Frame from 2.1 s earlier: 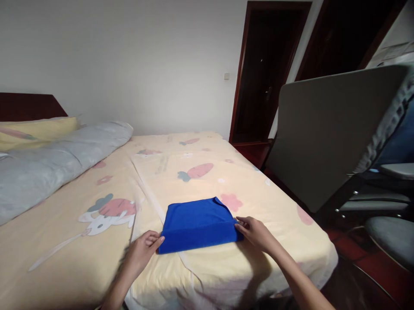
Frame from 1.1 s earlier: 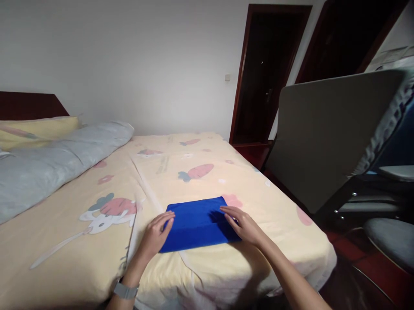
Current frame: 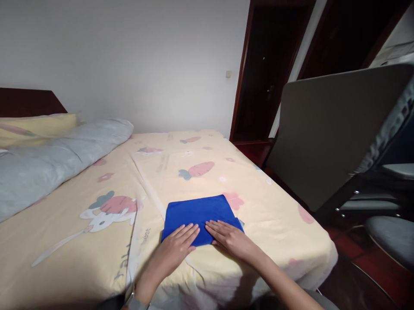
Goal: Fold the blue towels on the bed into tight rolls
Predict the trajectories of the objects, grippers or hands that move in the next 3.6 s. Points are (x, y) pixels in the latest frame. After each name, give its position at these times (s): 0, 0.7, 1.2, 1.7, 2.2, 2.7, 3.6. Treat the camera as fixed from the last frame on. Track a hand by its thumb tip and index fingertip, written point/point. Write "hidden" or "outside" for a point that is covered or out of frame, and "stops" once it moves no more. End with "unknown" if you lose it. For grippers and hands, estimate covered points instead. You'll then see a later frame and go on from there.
blue towel: (200, 220) (200, 221) (200, 221) (199, 215) (198, 209) (201, 221) (199, 206)
left hand: (194, 246)/(202, 229) (172, 246)/(181, 239) (172, 250)/(180, 235) (167, 232)/(174, 224) (169, 214)/(165, 211) (166, 235)/(167, 225) (174, 213)/(172, 210)
right hand: (213, 241)/(204, 227) (229, 236)/(219, 222) (235, 237)/(223, 223) (236, 222)/(227, 211) (228, 206)/(227, 200) (237, 224)/(231, 211) (226, 203)/(223, 199)

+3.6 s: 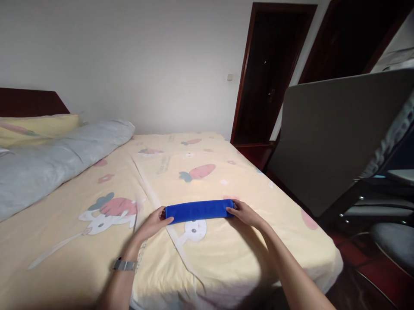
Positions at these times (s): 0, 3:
left hand: (174, 217)/(172, 214) (192, 233)/(194, 238)

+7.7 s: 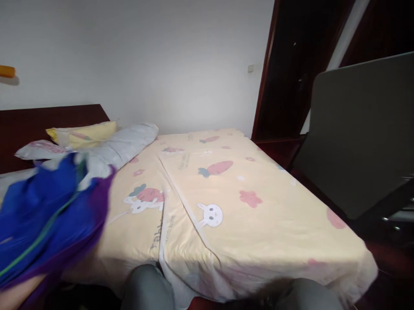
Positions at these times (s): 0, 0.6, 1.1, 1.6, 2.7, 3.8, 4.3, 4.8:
blue towel: hidden (160, 188) (157, 188) (196, 216) (205, 223) hidden hidden (237, 247)

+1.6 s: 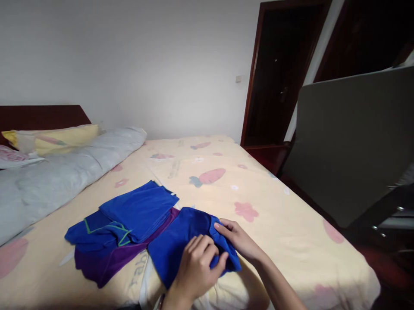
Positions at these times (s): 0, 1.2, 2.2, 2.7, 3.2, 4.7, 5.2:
blue towel: (188, 241) (198, 251) hidden hidden (247, 308) (215, 214) (215, 213)
left hand: (221, 250)/(217, 256) (236, 277)/(238, 279) unknown
right hand: (215, 223)/(218, 234) (218, 237)/(225, 253) unknown

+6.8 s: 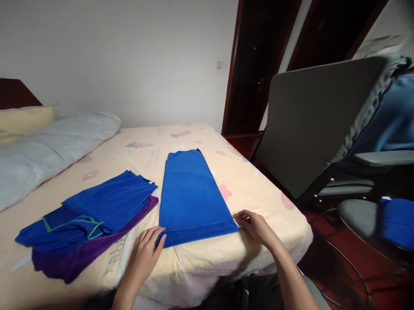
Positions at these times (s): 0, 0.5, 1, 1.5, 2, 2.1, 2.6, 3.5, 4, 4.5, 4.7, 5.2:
left hand: (164, 237)/(166, 229) (162, 235)/(155, 246) (164, 233)/(160, 237) (163, 238)/(160, 243) (163, 237)/(159, 245) (163, 237)/(160, 243) (173, 246)/(180, 234) (170, 254)/(178, 243) (165, 226)/(167, 224) (165, 223)/(163, 222) (162, 223)/(161, 224) (163, 230)/(161, 234)
right hand: (237, 218)/(235, 219) (230, 223)/(232, 221) (231, 219)/(234, 220) (234, 221)/(237, 224) (236, 219)/(237, 223) (236, 219)/(237, 223) (222, 228)/(219, 227) (229, 236)/(218, 229) (225, 212)/(221, 213) (228, 211)/(228, 213) (229, 209)/(229, 211) (231, 215)/(232, 215)

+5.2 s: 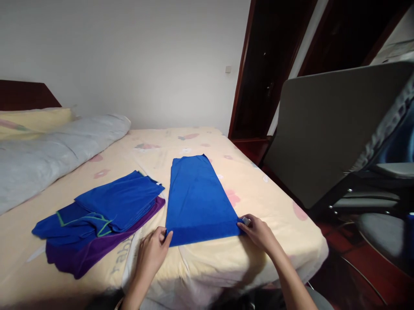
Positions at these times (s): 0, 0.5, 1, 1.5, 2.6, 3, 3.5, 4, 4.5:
blue towel: (199, 201) (198, 201) (197, 200) (197, 200) (196, 192) (196, 195) (196, 199) stops
left hand: (170, 232)/(167, 235) (168, 238)/(166, 232) (179, 241)/(187, 234) (181, 246)/(190, 235) (171, 216)/(170, 214) (168, 214)/(168, 220) (168, 223)/(165, 228) stops
right hand: (239, 222)/(239, 221) (238, 222)/(238, 220) (233, 222)/(231, 217) (235, 235)/(223, 224) (229, 205)/(229, 208) (235, 209)/(236, 214) (236, 215)/(236, 217) (236, 215)/(236, 220) (233, 216)/(231, 217)

